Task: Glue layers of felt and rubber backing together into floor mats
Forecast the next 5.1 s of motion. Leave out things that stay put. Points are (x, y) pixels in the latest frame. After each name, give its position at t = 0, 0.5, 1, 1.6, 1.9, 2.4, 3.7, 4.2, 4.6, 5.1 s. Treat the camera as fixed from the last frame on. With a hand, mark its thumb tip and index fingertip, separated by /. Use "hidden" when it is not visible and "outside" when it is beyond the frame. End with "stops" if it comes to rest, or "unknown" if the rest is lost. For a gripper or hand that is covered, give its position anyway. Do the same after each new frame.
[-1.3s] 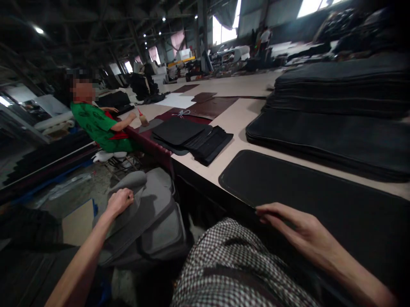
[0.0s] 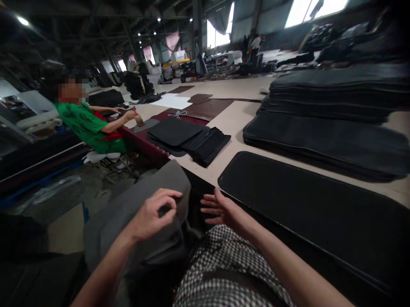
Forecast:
gray felt sheet: (136, 213) (244, 217) (308, 254) (305, 222) (308, 196) (300, 192) (300, 195) (304, 195) stops
left hand: (173, 210)/(174, 212) (181, 197)/(187, 191) (193, 206)/(198, 205) (237, 174)/(223, 156) (247, 164)/(242, 162) (248, 172)/(242, 163) (241, 168)/(242, 161) (240, 168)/(242, 161) stops
right hand: (216, 188)/(202, 198) (256, 185)/(245, 179) outside/(409, 182) outside outside outside (387, 245)/(390, 234) (397, 245)/(398, 234) unknown

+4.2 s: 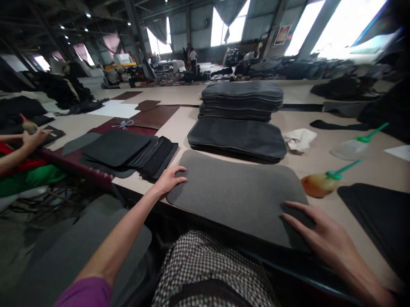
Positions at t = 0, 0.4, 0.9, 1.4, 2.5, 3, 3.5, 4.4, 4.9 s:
left hand: (186, 179)/(187, 170) (186, 179)/(187, 171) (187, 180)/(188, 173) (190, 180)/(191, 171) (195, 193)/(199, 182) (194, 192)/(199, 181) (197, 192)/(200, 178) (197, 191)/(199, 178) (201, 192)/(203, 178)

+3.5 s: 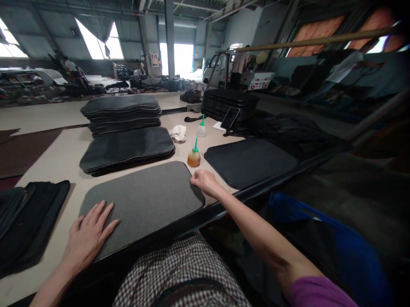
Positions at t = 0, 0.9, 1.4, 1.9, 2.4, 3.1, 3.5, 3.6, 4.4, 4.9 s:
gray felt sheet: (143, 203) (144, 202) (142, 201) (139, 204) (137, 203) stops
left hand: (112, 225)/(111, 205) (110, 223)/(111, 205) (114, 222)/(113, 204) (180, 231)/(184, 215) (191, 217)/(194, 210) (191, 216)/(193, 214) (191, 211)/(192, 212) (191, 211)/(192, 212) (193, 214)/(194, 214) (193, 214)/(194, 214)
right hand: (193, 179)/(195, 181) (194, 186)/(195, 178) (199, 195)/(195, 181) (201, 189)/(197, 179) (201, 189)/(196, 184) (201, 206)/(202, 208) (202, 203)/(203, 206) (203, 202)/(204, 206) (203, 208)/(200, 207) (202, 207)/(202, 209)

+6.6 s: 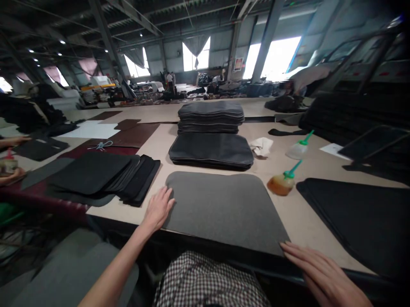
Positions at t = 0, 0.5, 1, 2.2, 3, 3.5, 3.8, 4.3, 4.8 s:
gray felt sheet: (219, 209) (216, 205) (223, 208) (229, 207) stops
left hand: (172, 200)/(172, 190) (174, 192)/(170, 180) (190, 193)/(183, 179) (176, 199)/(187, 194) (172, 202)/(183, 196) stops

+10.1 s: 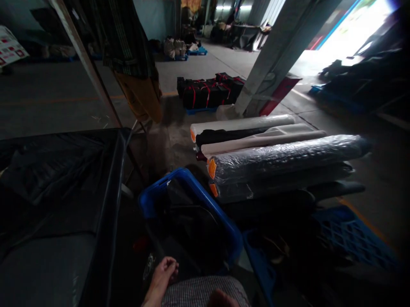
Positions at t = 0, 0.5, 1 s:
black fabric sheet: (192, 223) (194, 213) hidden
left hand: (179, 260)/(176, 262) (176, 195)/(166, 191) unknown

